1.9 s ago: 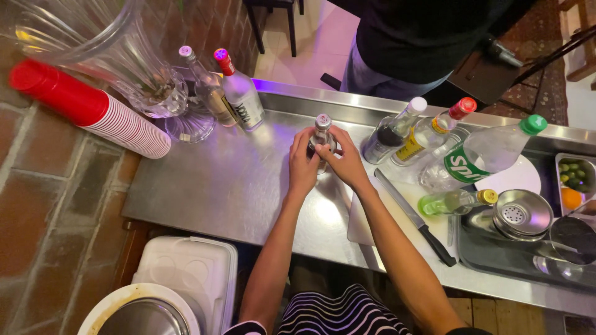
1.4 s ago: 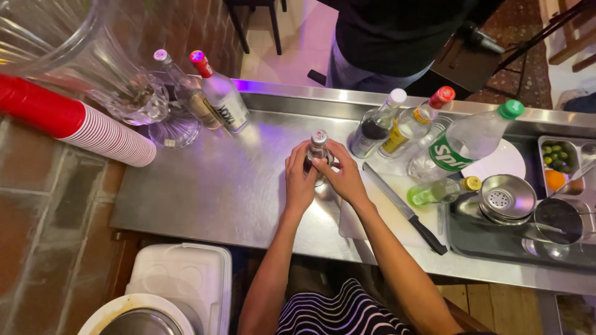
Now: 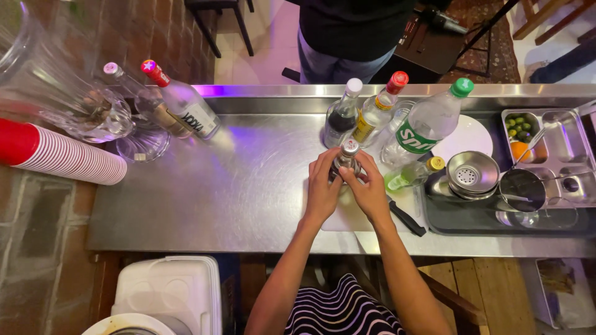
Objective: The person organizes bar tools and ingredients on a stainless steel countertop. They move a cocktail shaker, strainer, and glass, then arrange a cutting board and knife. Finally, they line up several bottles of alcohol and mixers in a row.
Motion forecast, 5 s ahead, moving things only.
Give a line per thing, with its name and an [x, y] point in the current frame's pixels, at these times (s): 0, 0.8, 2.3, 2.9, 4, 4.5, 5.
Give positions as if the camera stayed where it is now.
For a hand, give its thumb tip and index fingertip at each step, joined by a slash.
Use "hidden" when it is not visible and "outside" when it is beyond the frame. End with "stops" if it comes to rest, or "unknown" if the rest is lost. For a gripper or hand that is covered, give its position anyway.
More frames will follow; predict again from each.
left hand: [347, 173]/[341, 150] [350, 181]/[346, 157] [353, 172]/[350, 149] [354, 171]/[348, 141] [260, 165]/[257, 153] [199, 135]/[190, 121] [184, 116]/[154, 102]
right hand: [343, 170]/[347, 152] [348, 177]/[351, 158] [349, 171]/[356, 153] [355, 170]/[377, 147] [263, 170]/[265, 165] [205, 131]/[203, 122] [187, 106]/[188, 83]

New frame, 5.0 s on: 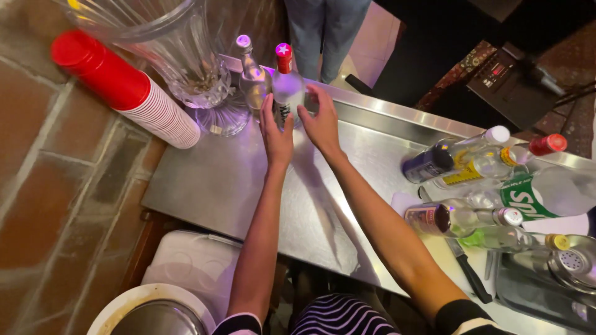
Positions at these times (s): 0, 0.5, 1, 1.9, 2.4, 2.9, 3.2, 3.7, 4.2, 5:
frosted vodka bottle with red star cap: [287, 93] [291, 92] [317, 112] [406, 167] [410, 166] [410, 165] [411, 166] [412, 166] [416, 165] [411, 174]
left hand: [291, 115]/[270, 94] [297, 110]/[273, 88] [313, 124]/[302, 101] [396, 181]/[401, 152] [400, 183]/[403, 153] [399, 182]/[402, 151] [399, 182]/[403, 151] [401, 182]/[404, 152] [407, 180]/[405, 153] [401, 173]/[404, 157]
right hand: [299, 107]/[309, 84] [293, 100]/[305, 70] [314, 121]/[330, 100] [404, 179]/[436, 164] [408, 180]/[442, 166] [409, 180]/[444, 164] [409, 180]/[443, 165] [410, 180]/[445, 165] [415, 181]/[453, 166] [424, 189]/[464, 169]

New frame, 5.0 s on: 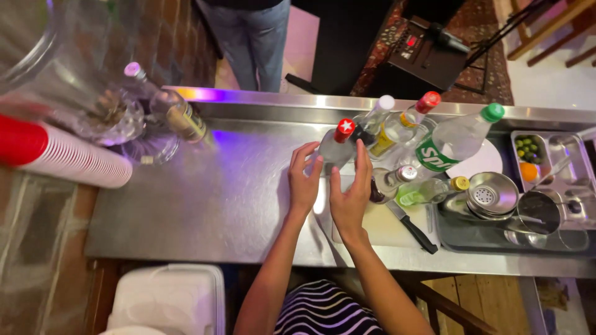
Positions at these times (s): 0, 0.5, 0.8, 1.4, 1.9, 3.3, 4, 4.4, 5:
clear bottle with gold label and silver cap: [174, 111] [174, 111] [174, 111] [174, 111] [169, 110] [222, 129] [236, 135] [261, 143] [279, 155]
left hand: [320, 158]/[318, 143] [268, 162]/[266, 149] [219, 166]/[215, 154] [170, 138]/[147, 121] [163, 120]/[133, 103] [225, 149]/[197, 130] [239, 153]/[213, 133] [261, 163]/[241, 140] [279, 175]/[262, 150]
right hand: [335, 169]/[360, 141] [291, 171]/[299, 142] [245, 161]/[244, 134] [185, 132]/[180, 109] [163, 116]/[158, 91] [216, 144]/[223, 110] [230, 150]/[241, 116] [256, 159]/[270, 127] [276, 171]/[292, 139]

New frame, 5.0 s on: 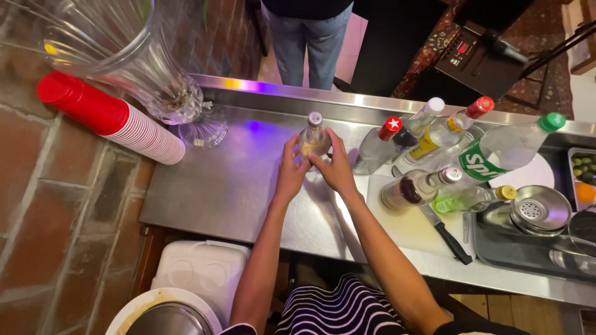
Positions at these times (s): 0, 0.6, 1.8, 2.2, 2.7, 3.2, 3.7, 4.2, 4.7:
clear bottle with gold label and silver cap: [313, 142] [322, 159] [359, 181] [368, 183] [371, 183] [366, 184] stops
left hand: [311, 161]/[298, 136] [322, 178]/[310, 145] [365, 199]/[350, 165] [375, 202]/[357, 168] [375, 204]/[358, 169] [343, 198]/[336, 181] [301, 208]/[296, 196] [257, 212]/[250, 201] [182, 197]/[172, 192]
right hand: [310, 156]/[327, 127] [318, 177]/[336, 143] [354, 197]/[377, 165] [364, 200]/[390, 168] [369, 202]/[394, 175] [376, 206]/[379, 198] [319, 217]/[316, 210] [268, 216]/[266, 199] [192, 190]/[188, 167]

